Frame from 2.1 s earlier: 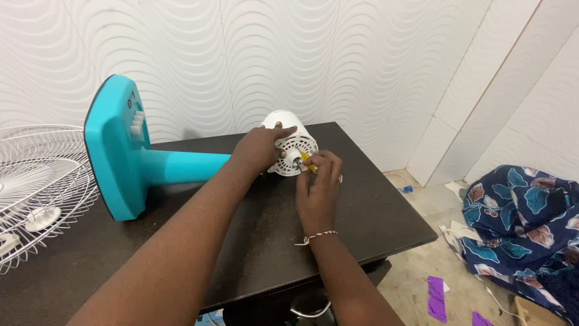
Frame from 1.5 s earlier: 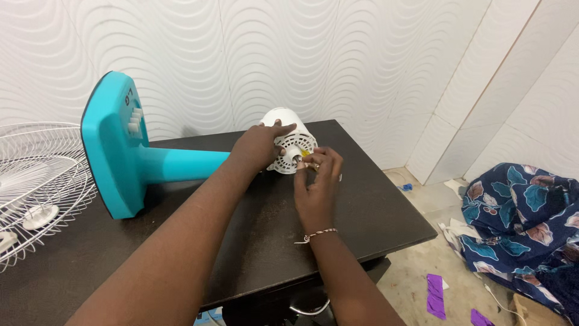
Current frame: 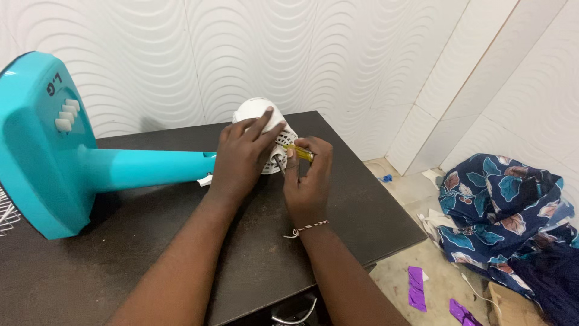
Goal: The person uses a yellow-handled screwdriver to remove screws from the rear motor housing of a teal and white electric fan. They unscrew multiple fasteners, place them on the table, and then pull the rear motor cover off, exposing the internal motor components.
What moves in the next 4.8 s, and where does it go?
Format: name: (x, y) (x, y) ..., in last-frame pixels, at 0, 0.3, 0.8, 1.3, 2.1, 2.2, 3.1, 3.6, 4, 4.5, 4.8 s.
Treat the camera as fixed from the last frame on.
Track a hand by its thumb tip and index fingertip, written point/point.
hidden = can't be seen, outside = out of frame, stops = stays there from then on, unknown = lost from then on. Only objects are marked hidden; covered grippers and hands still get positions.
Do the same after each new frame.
teal and white electric fan: (145, 168) (146, 167) (141, 170) (141, 170) (143, 169) (143, 169) (138, 171) (135, 171) (135, 171) (134, 169) (132, 164)
small metal screw: hidden hidden hidden hidden hidden hidden (251, 142) (211, 217) (202, 213) hidden hidden
left hand: (277, 147)/(283, 124) (276, 148)/(279, 140) (277, 147)/(272, 142) (279, 147)/(271, 140) (274, 147)/(276, 140) (277, 147)/(274, 139) (248, 147)/(237, 142) (214, 219)/(208, 212) (204, 184)/(197, 177) (250, 143)/(244, 116) (255, 153)/(247, 120)
right hand: (292, 151)/(301, 142) (296, 154)/(306, 139) (303, 153)/(312, 140) (303, 153)/(312, 139) (301, 153)/(310, 140) (299, 153)/(309, 140) (298, 153)/(305, 140) (296, 152)/(305, 139) (296, 151)/(306, 139) (295, 145)/(307, 140) (287, 148)/(304, 143)

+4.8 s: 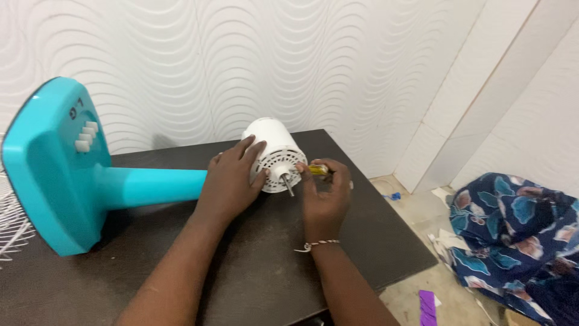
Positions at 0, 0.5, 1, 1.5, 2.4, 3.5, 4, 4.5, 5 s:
yellow-handled screwdriver: (314, 168) (306, 182) (280, 211) (283, 199) (286, 203) (279, 196) (278, 195) (283, 199) (287, 198)
left hand: (269, 173)/(261, 141) (268, 186)/(262, 140) (269, 184)/(265, 146) (264, 183)/(269, 148) (269, 185)/(268, 152) (259, 175)/(268, 148) stops
right hand: (300, 169)/(317, 165) (303, 188)/(312, 178) (289, 217)/(277, 221) (291, 202)/(276, 203) (294, 205)/(278, 202) (279, 201)/(272, 200) (283, 195)/(277, 202) (277, 205)/(280, 200) (284, 204)/(297, 203)

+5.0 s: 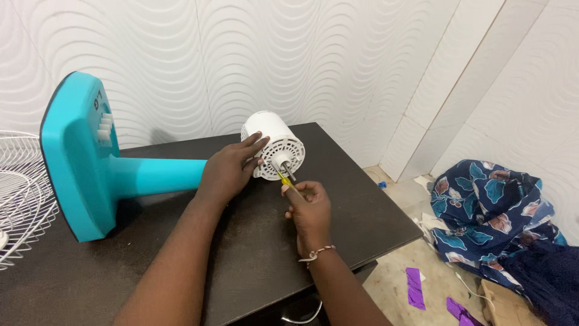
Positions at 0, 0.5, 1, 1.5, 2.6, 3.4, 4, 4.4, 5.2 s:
right hand: (284, 187)/(295, 187) (288, 187)/(282, 189) (285, 182)/(278, 193) (291, 184)/(295, 183) (285, 187)/(278, 189) (278, 188)/(281, 191) (279, 183)/(278, 190) (275, 187)/(286, 181) (280, 184)/(289, 184)

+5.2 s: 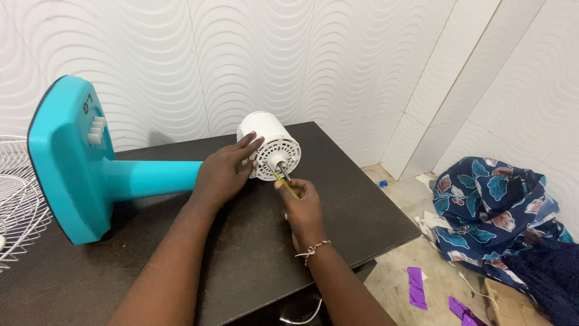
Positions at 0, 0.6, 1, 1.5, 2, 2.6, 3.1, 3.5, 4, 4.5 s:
left hand: (258, 164)/(264, 139) (258, 165)/(263, 138) (258, 165)/(261, 139) (258, 166)/(263, 138) (257, 165)/(262, 138) (263, 173)/(264, 138) (267, 166)/(261, 163) (269, 164)/(261, 159) (267, 161)/(259, 155) (261, 169)/(259, 161)

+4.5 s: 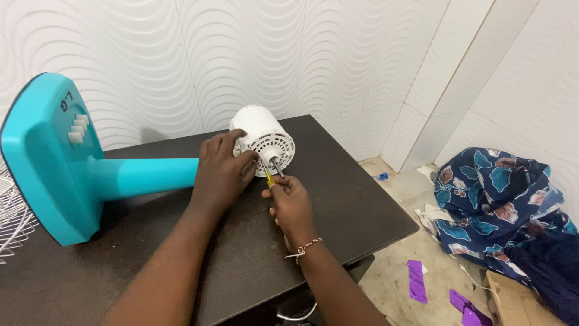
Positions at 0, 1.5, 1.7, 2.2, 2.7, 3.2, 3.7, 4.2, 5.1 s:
right hand: (272, 185)/(270, 181) (267, 183)/(274, 180) (268, 185)/(276, 184) (260, 181)/(264, 185) (268, 180)/(273, 180) (269, 179)/(267, 181) (261, 185)/(266, 182) (257, 184)/(263, 182) (269, 189)/(277, 191)

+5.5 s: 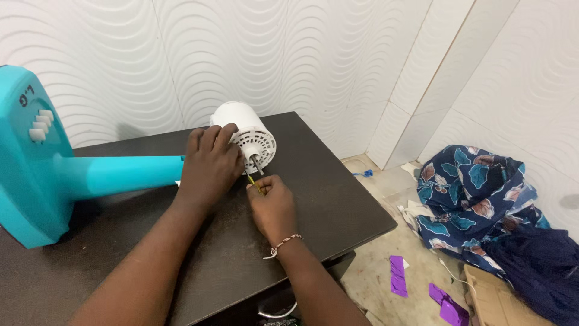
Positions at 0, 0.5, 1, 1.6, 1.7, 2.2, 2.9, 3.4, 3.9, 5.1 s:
yellow-handled screwdriver: (253, 182) (251, 180) (252, 180) (251, 179) (252, 180) (252, 181) (252, 185) (254, 186) (261, 182) (263, 150)
left hand: (240, 157)/(232, 152) (235, 157)/(232, 151) (234, 161)/(238, 147) (238, 162)/(238, 151) (235, 164)/(236, 150) (239, 163)/(241, 147) (181, 219)/(173, 208) (178, 216)/(172, 210) (247, 187)/(248, 185) (219, 152)/(238, 150)
right hand: (249, 186)/(257, 189) (248, 187)/(256, 189) (248, 187)/(256, 187) (248, 186)/(255, 188) (248, 185)/(256, 187) (250, 186)/(256, 189) (250, 190)/(257, 193) (252, 191)/(260, 194) (266, 186)/(263, 190) (252, 149)/(262, 159)

